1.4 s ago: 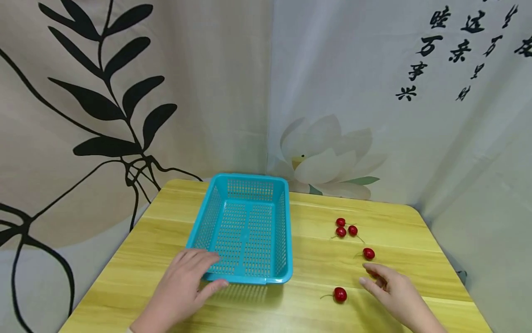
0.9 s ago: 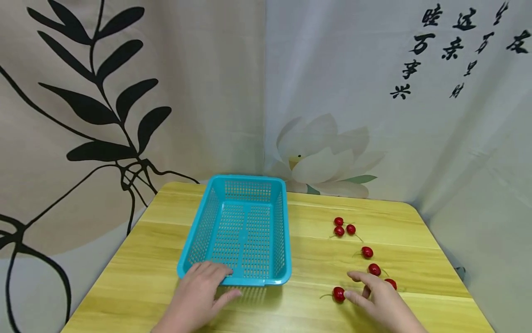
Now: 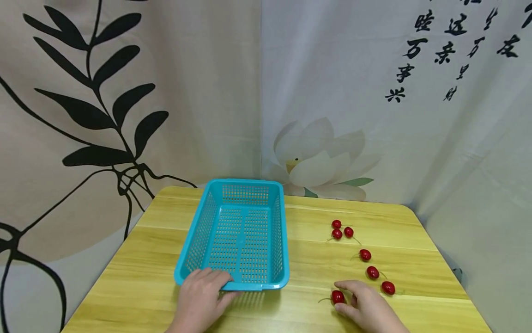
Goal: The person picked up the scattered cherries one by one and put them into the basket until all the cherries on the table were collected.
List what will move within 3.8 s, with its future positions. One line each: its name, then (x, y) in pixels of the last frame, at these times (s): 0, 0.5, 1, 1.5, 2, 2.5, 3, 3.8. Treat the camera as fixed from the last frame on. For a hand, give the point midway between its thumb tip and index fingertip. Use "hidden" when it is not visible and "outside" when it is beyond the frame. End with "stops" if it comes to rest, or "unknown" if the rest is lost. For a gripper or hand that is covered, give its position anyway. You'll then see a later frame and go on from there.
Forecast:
red cherry: (338, 297) (338, 298) (338, 297) (339, 294) (337, 293) (333, 288) (328, 282) (315, 272)
right hand: (330, 295) (329, 297) (329, 296) (328, 294) (328, 290) (324, 287) (318, 280) (307, 271)

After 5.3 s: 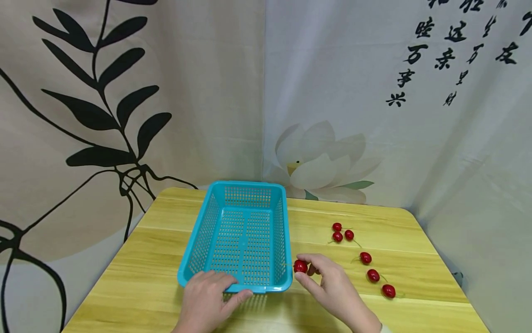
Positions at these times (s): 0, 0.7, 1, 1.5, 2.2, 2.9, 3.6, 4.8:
red cherry: (300, 266) (283, 267) (277, 267) (268, 266) (262, 264) (258, 265) (260, 269) (260, 270)
right hand: (292, 266) (275, 265) (269, 266) (260, 267) (254, 264) (250, 265) (254, 271) (257, 271)

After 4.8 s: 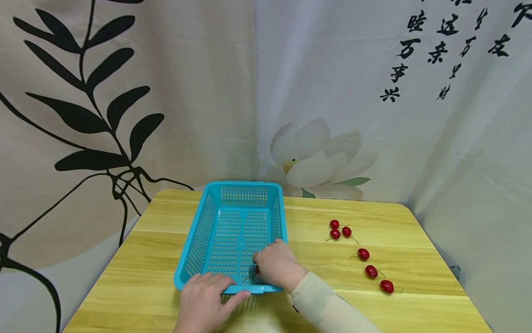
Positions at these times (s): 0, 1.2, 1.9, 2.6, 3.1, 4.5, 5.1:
right hand: (255, 272) (249, 264) (264, 233) (315, 225) (329, 234) (327, 234) (326, 232)

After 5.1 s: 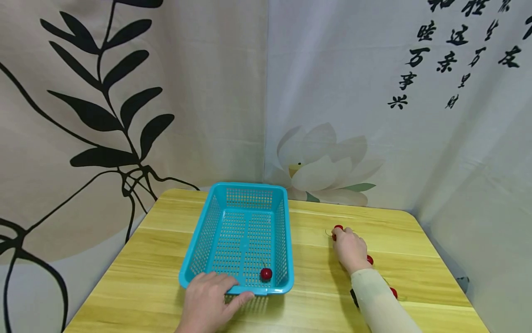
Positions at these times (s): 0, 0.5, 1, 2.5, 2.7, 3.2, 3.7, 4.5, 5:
red cherry: (335, 237) (334, 239) (333, 241) (332, 232) (331, 229) (328, 225) (322, 223) (302, 228) (293, 232)
right hand: (330, 236) (328, 239) (328, 241) (324, 230) (324, 226) (321, 222) (315, 221) (295, 227) (287, 231)

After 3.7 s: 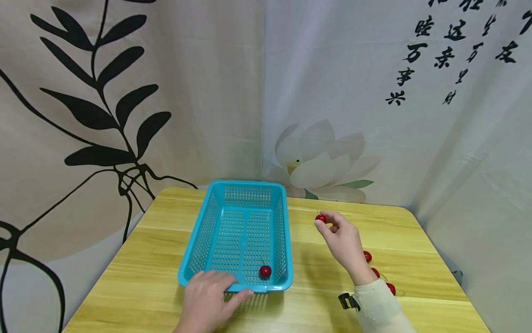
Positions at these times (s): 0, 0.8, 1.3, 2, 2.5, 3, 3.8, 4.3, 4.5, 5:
red cherry: (321, 220) (301, 225) (293, 230) (275, 242) (267, 250) (263, 255) (260, 261) (257, 264) stops
right hand: (314, 218) (294, 224) (286, 229) (267, 241) (258, 250) (255, 256) (252, 261) (249, 265) stops

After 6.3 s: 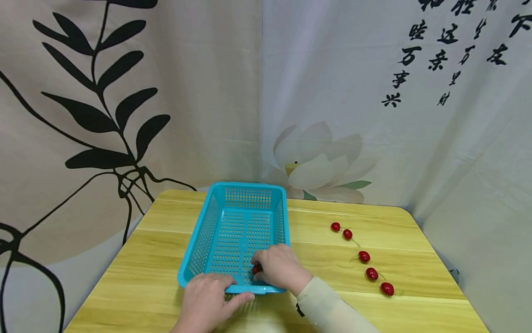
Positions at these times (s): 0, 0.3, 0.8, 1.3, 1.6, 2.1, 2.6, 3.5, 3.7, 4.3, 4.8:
red cherry: (258, 269) (258, 270) (255, 275) (249, 280) (250, 269) (251, 278) stops
right hand: (250, 271) (250, 271) (249, 271) (250, 270) (249, 269) (249, 267) (249, 265) (309, 226) (323, 226) (332, 225) (330, 225)

